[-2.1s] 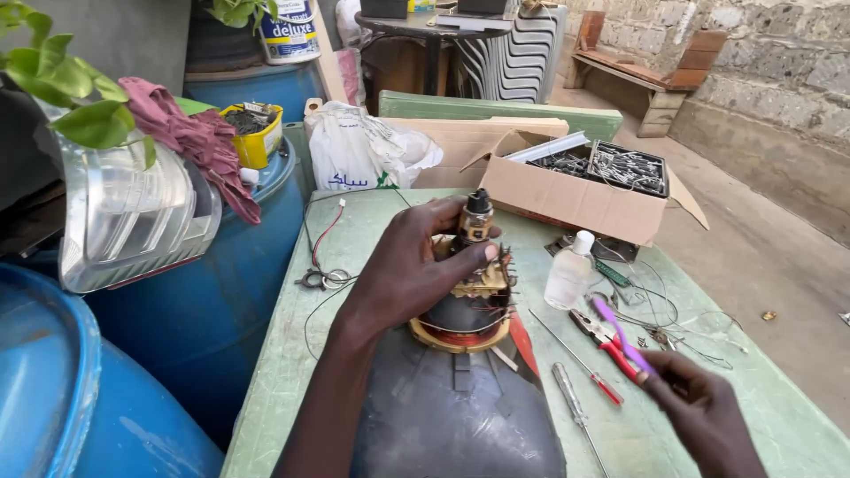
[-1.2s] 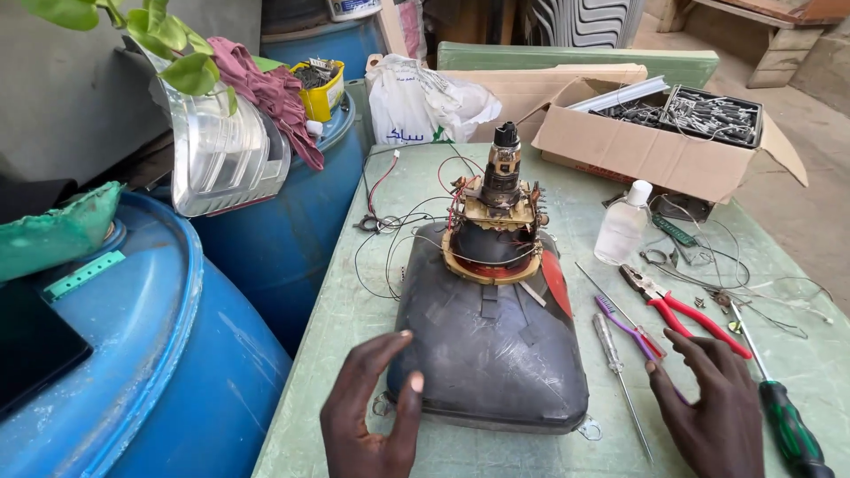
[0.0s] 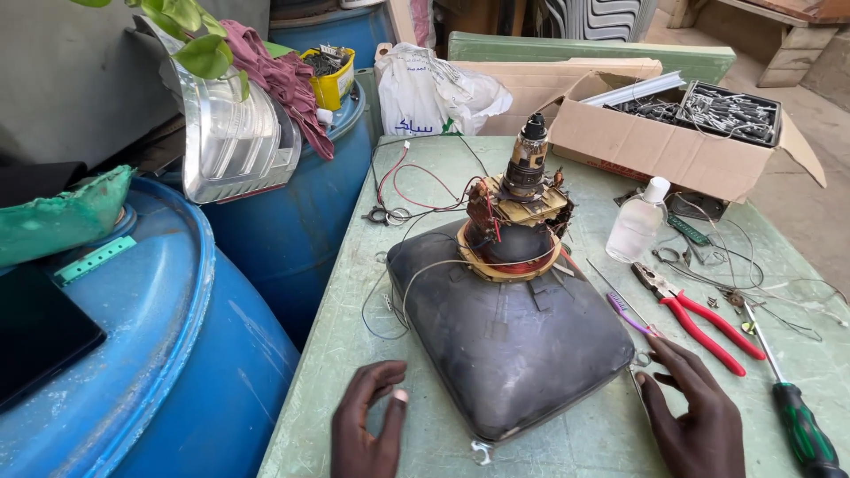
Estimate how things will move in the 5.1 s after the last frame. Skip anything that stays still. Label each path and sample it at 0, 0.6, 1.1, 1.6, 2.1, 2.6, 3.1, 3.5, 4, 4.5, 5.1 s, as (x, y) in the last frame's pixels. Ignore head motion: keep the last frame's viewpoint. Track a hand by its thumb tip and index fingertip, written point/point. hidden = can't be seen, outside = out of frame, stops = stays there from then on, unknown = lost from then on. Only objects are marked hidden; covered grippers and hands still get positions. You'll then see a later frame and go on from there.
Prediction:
CRT picture tube: (509, 305) (506, 310) (499, 314) (505, 310) (508, 323) (506, 295) (506, 260) (510, 247) (510, 245) (508, 237) (505, 230)
left hand: (400, 390)/(405, 369) (381, 254)/(399, 252) (372, 266)/(388, 268) (371, 294)/(380, 308) (346, 330)/(365, 334) (339, 320)/(332, 304) (364, 263)/(355, 248) (382, 218)/(373, 213) (384, 201)/(378, 197) (392, 166)/(387, 169) (400, 144)/(395, 148)
right hand: (640, 378)/(646, 335) (501, 445)/(557, 361) (528, 423)/(555, 351) (591, 433)/(602, 338) (605, 451)/(618, 345) (605, 406)/(637, 296) (608, 333)/(627, 245) (616, 282)/(622, 209) (615, 258)/(614, 195) (612, 214)/(614, 164) (599, 188)/(611, 157)

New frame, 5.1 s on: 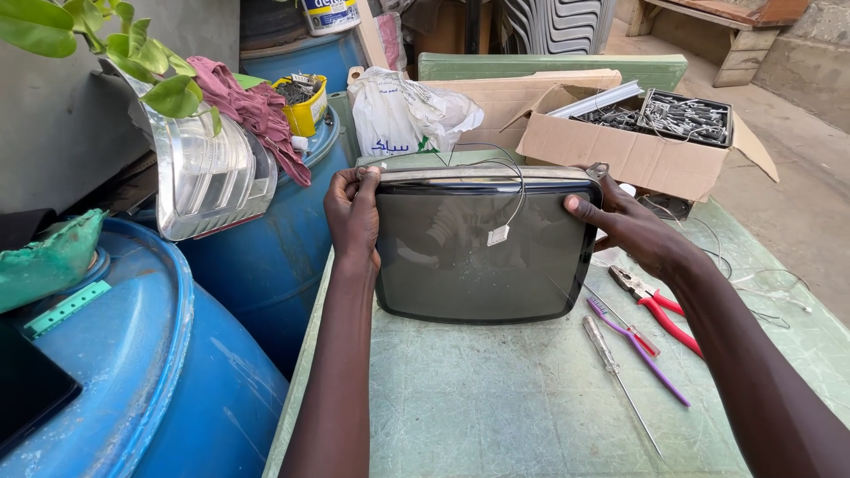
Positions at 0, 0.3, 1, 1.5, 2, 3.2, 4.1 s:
CRT picture tube: (483, 244) (484, 244) (483, 242) (481, 243) (480, 253) (479, 271) (513, 266)
left hand: (375, 168)/(370, 172) (378, 165)/(375, 170) (379, 161)/(380, 166) (391, 196)/(379, 193) (400, 231)/(391, 224) (397, 275)/(379, 252) (365, 281)/(386, 264)
right hand: (567, 200)/(577, 169) (567, 190)/(578, 165) (565, 183)/(571, 167) (554, 228)/(565, 194) (563, 251)/(569, 220) (537, 296)/(572, 235) (442, 418)/(417, 386)

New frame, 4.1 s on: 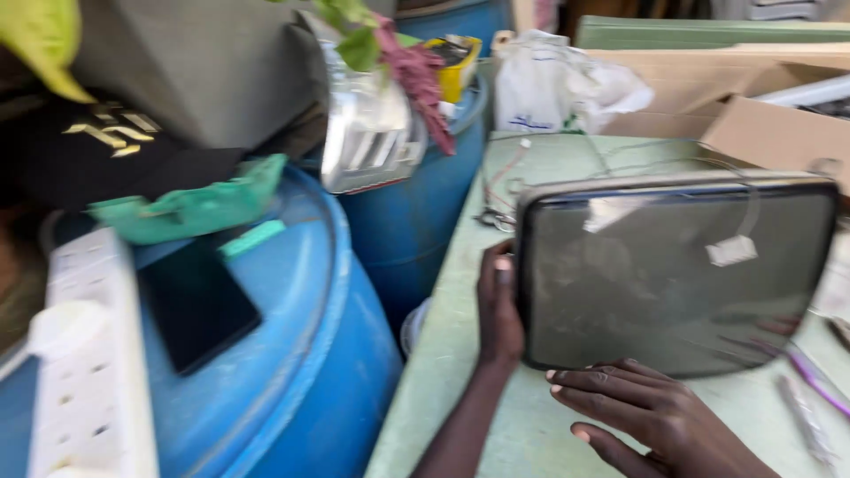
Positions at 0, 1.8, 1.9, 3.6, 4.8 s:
CRT picture tube: (671, 275) (724, 257) (724, 257) (724, 257) (672, 270)
pink cloth rag: (414, 77) (540, 13) (547, 48) outside (815, 255)
left hand: (501, 261)/(521, 246) outside (533, 3)/outside (743, 314)/(754, 250) (695, 186)/(691, 181)

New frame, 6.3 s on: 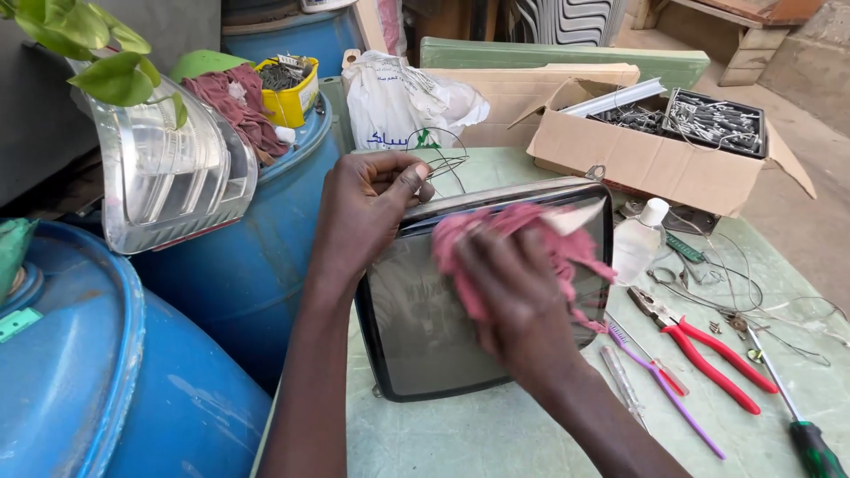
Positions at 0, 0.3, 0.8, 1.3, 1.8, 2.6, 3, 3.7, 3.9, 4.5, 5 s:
pink cloth rag: (525, 252) (479, 246) (504, 246) (565, 374) (607, 427) (603, 460) (591, 444) (589, 454) outside (567, 472) (592, 465)
clear plastic bottle with white cap: (636, 244) (636, 244) (636, 244) (636, 244) (636, 244) (638, 250) (755, 401) (682, 452) (681, 457) outside outside
left hand: (425, 171)/(434, 173) (420, 170)/(428, 172) (415, 170)/(423, 180) (438, 189)/(441, 184) (428, 191)/(439, 181) (625, 400)/(631, 360) (578, 377)/(556, 410) (500, 343)/(571, 425) (609, 433)/(594, 454) (611, 416)/(581, 422) (606, 424)/(602, 427)
right hand: (483, 274)/(477, 237) (440, 269)/(428, 232) (495, 252)/(490, 215) (571, 331)/(576, 316) (627, 408)/(613, 379) (626, 248)/(638, 246) (757, 378)/(753, 342) (699, 445)/(665, 409) (688, 449)/(651, 412) outside/(596, 442) (707, 471)/(669, 421)

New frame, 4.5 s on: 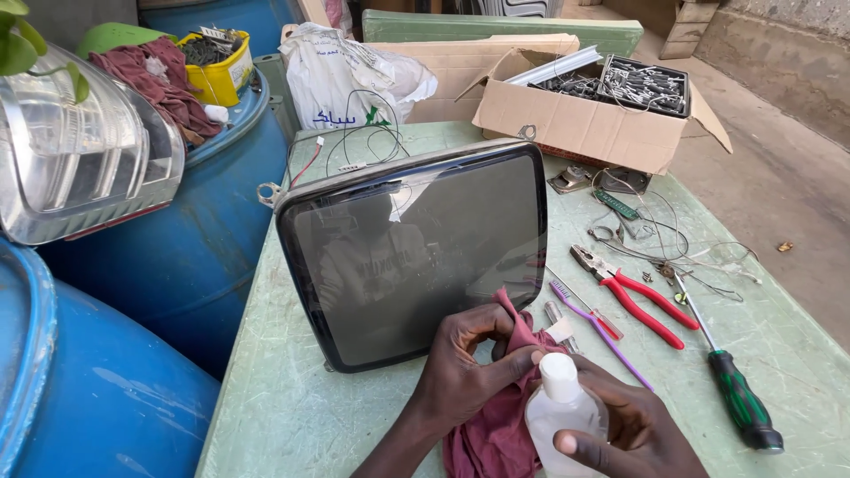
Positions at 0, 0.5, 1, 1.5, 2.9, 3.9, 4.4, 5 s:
pink cloth rag: (502, 405) (528, 398) (521, 395) (521, 413) (522, 411) (523, 395) (520, 389) (514, 396)
clear plastic bottle with white cap: (567, 425) (633, 404) (635, 399) (587, 351) (601, 357) (556, 190) (544, 188) (544, 188)
left hand: (543, 352)/(517, 361) (541, 361)/(538, 364) (511, 318)/(520, 319) (542, 367)/(542, 330) (543, 365)/(547, 330) (539, 355)/(541, 327) (533, 348)/(535, 317) (532, 339)/(527, 306)
right hand: (562, 436)/(538, 382) (637, 397)/(607, 360) (622, 381)/(601, 330) (582, 374)/(564, 329) (598, 377)/(582, 330) (547, 198)/(555, 184) (593, 233)/(607, 213) (552, 336)/(545, 327)

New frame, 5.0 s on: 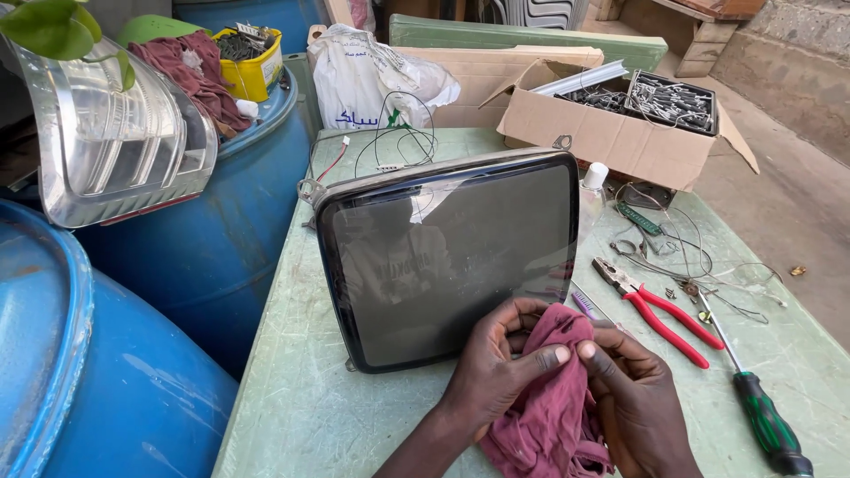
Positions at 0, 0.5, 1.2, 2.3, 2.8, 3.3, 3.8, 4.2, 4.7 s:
pink cloth rag: (547, 405) (520, 360) (512, 360) (498, 367) (500, 343) (493, 357) (496, 380) (496, 377) (496, 339)
left hand: (570, 349)/(562, 314) (380, 160)/(383, 142) (443, 176)/(428, 179) stops
right hand: (583, 347)/(575, 337) (499, 288)/(499, 291) (485, 297)/(476, 285) (467, 296)/(459, 287) (488, 256)/(480, 256) (476, 273)/(470, 273) (457, 312)/(452, 299) (461, 311)/(455, 301) (476, 240)/(472, 243)

